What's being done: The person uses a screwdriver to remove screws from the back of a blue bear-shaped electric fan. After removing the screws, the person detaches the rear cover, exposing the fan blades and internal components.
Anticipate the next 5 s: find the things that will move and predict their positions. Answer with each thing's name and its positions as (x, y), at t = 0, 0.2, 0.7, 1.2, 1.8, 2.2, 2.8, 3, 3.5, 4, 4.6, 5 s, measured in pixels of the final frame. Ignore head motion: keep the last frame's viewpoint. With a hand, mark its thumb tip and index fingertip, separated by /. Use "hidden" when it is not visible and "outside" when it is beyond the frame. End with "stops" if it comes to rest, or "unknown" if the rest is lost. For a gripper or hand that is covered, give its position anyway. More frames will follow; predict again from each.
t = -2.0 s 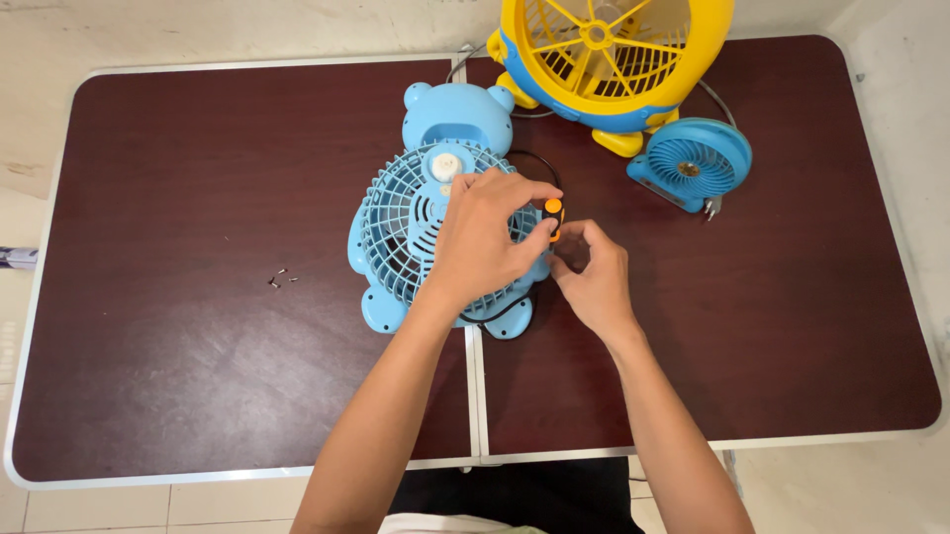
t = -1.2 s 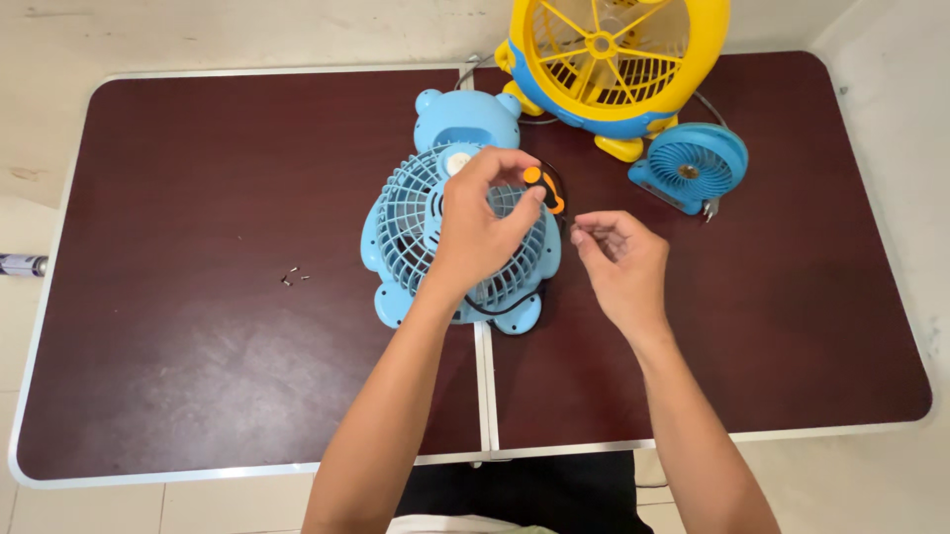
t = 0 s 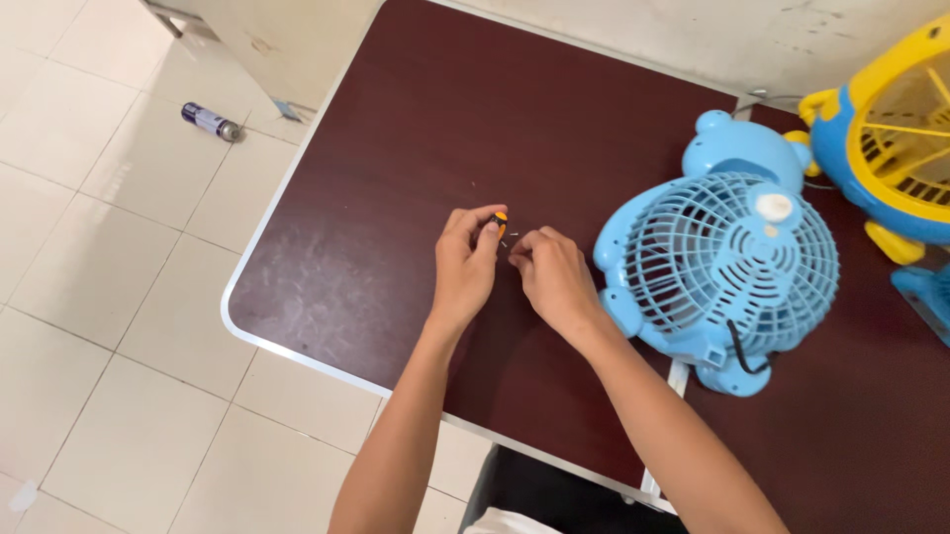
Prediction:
light blue bear-shaped fan: (720, 260) (720, 260) (720, 260) (720, 260) (717, 256) (725, 264) (743, 266) (752, 269) (758, 269) (750, 268) (767, 281) (767, 281)
black and orange screwdriver: (497, 227) (490, 230) (492, 233) (598, 251) (684, 322) (669, 305) (637, 259) (629, 234) (755, 325) (749, 330) (849, 326) (914, 334)
left hand: (492, 223)/(503, 208) (484, 227)/(493, 213) (494, 228)/(502, 211) (635, 254)/(627, 230) (746, 363)/(674, 243) (703, 341)/(668, 234) (673, 281)/(672, 214) (663, 255)/(662, 204) (781, 355)/(789, 270) (753, 353)/(787, 286) (856, 347)/(868, 317) (911, 353)/(929, 330)
right hand: (519, 257)/(519, 255) (513, 262)/(510, 259) (515, 260)/(512, 251) (660, 290)/(656, 266) (781, 268)/(792, 216) (784, 281)/(809, 236) (771, 301)/(819, 270) (763, 316)/(817, 288) (870, 299)/(880, 265) (839, 343)/(849, 298) (855, 367)/(852, 349) (848, 361)/(866, 336)

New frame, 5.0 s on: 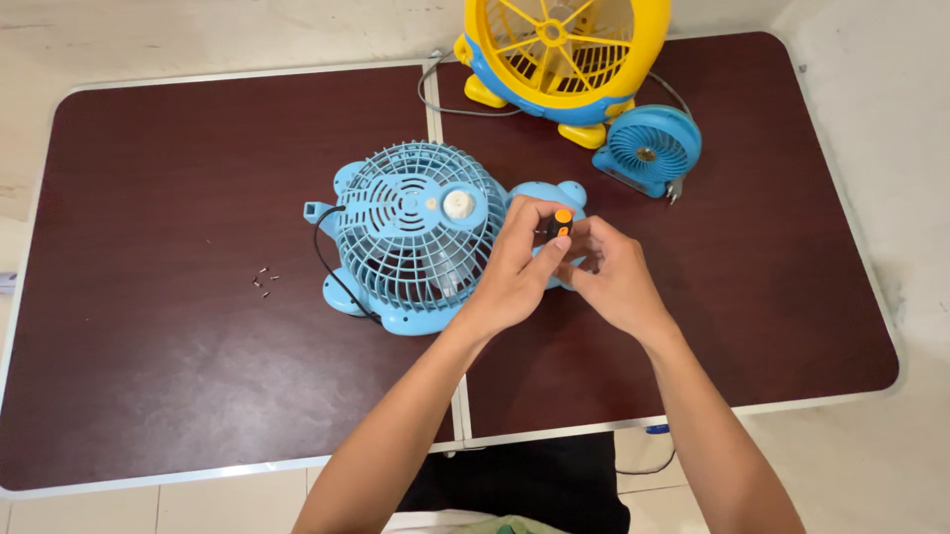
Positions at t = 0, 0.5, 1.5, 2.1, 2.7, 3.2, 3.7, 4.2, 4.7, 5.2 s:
black and orange screwdriver: (560, 225) (558, 239) (558, 256) stops
left hand: (564, 242)/(568, 217) (553, 257)/(565, 223) (548, 269)/(578, 244) (552, 273)/(571, 250) (556, 278)/(568, 254) (559, 282)/(552, 257) (553, 270)/(578, 250) (568, 283)/(561, 254) (555, 275)/(574, 248) (561, 279)/(562, 254)
right hand: (554, 265)/(559, 238) (553, 270)/(556, 253) (541, 282)/(549, 248) (547, 282)/(546, 248) (544, 282)/(549, 253) (547, 281)/(548, 257) (551, 280)/(546, 255) (541, 281)/(552, 259) (549, 278)/(551, 261) (539, 278)/(550, 254)

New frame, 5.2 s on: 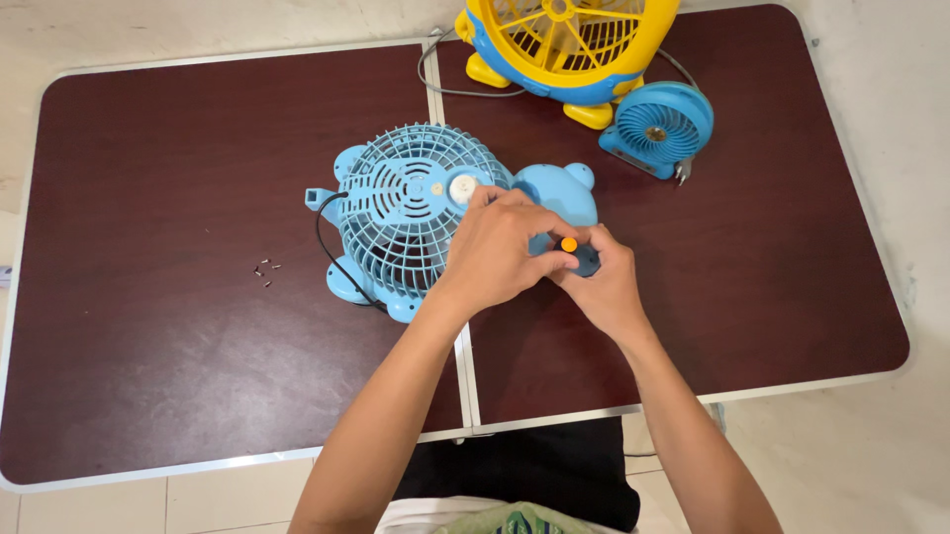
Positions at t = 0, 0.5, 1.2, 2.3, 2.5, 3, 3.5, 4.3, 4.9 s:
left hand: (570, 266)/(571, 241) (571, 264)/(585, 239) (569, 247)/(590, 225) (568, 253)/(583, 236) (576, 260)/(563, 238) (566, 250)/(585, 229) (576, 264)/(558, 236) (575, 263)/(551, 237) (566, 255)/(563, 231)

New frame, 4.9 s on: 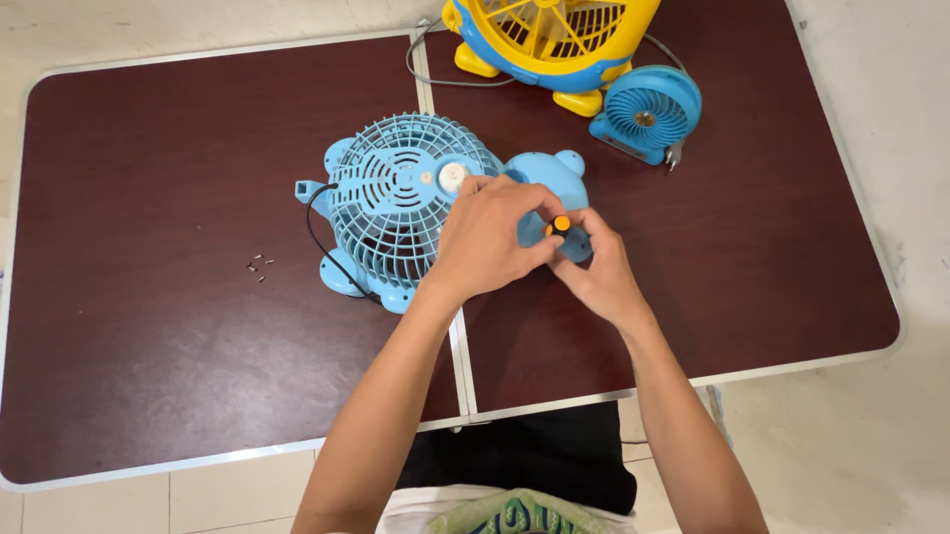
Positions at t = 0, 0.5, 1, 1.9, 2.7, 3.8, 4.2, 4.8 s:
left hand: (556, 243)/(554, 219) (552, 244)/(573, 211) (568, 251)/(535, 223) (556, 238)/(561, 216) (560, 243)/(560, 219) (559, 248)/(559, 219) (555, 250)/(566, 216) (552, 249)/(569, 217)

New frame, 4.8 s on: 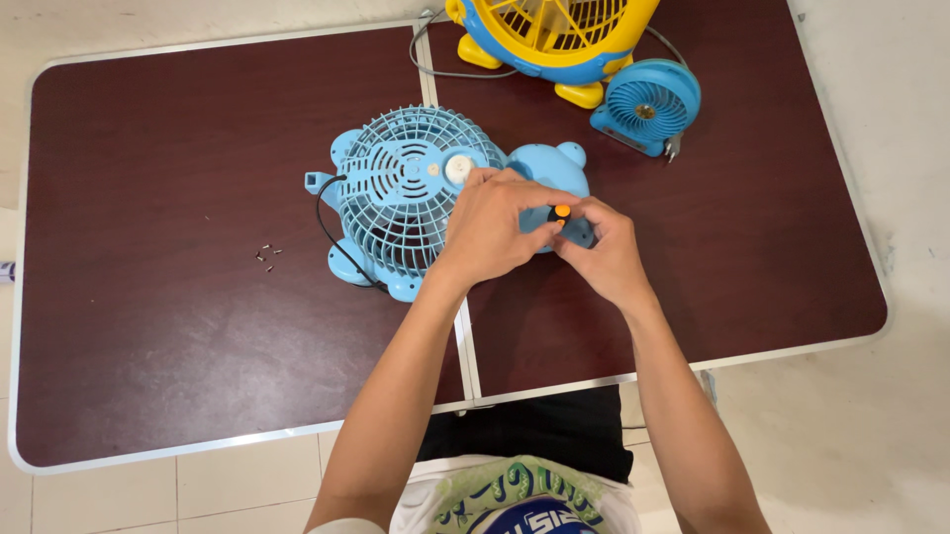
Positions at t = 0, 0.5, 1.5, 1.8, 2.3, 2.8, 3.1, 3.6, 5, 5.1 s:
black and orange screwdriver: (560, 217) (561, 217) (560, 218) (559, 220) (557, 222) (553, 220) (550, 217) (550, 209) (207, 270) (196, 274)
left hand: (557, 233)/(574, 201) (557, 240)/(571, 203) (558, 237)/(572, 205) (554, 239)/(571, 212) (563, 240)/(556, 216) (557, 240)/(553, 210) (557, 236)/(552, 209) (561, 224)/(548, 189) (207, 259)/(195, 227) (194, 264)/(183, 233)
right hand: (553, 239)/(561, 226) (556, 239)/(559, 224) (556, 240)/(559, 227) (554, 241)/(559, 226) (560, 245)/(555, 223) (573, 236)/(568, 221) (570, 240)/(566, 224) (555, 246)/(568, 224) (266, 272)/(257, 265) (260, 272)/(247, 264)

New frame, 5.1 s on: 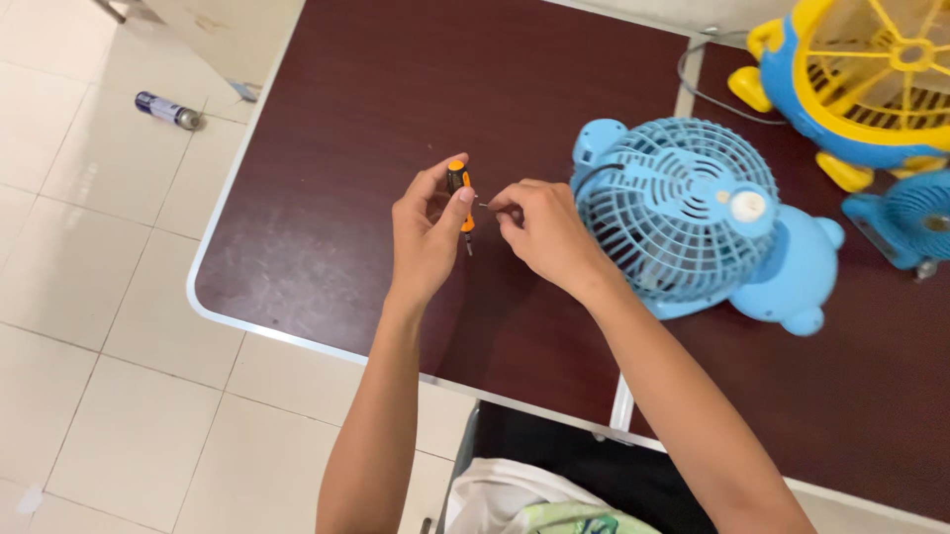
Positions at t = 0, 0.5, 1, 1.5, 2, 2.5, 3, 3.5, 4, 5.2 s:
black and orange screwdriver: (462, 199) (440, 205) (447, 206) (506, 208) (599, 255) (645, 274) (643, 276) (635, 267) (536, 237) (463, 243)
small metal screw: (484, 205) (457, 206) (464, 215) hidden hidden hidden hidden hidden hidden hidden
left hand: (469, 189)/(466, 157) (447, 199)/(442, 171) (454, 197)/(449, 169) (510, 213)/(509, 187) (604, 270)/(606, 232) (644, 285)/(661, 252) (637, 288)/(656, 258) (635, 281)/(649, 246) (525, 253)/(540, 216) (448, 251)/(456, 224)
right hand: (505, 217)/(496, 205) (468, 218)/(467, 207) (470, 218)/(470, 208) (511, 240)/(514, 217) (611, 287)/(606, 276) (643, 294)/(640, 275) (638, 294)/(636, 281) (627, 288)/(629, 274) (555, 262)/(567, 227) (472, 256)/(472, 227)

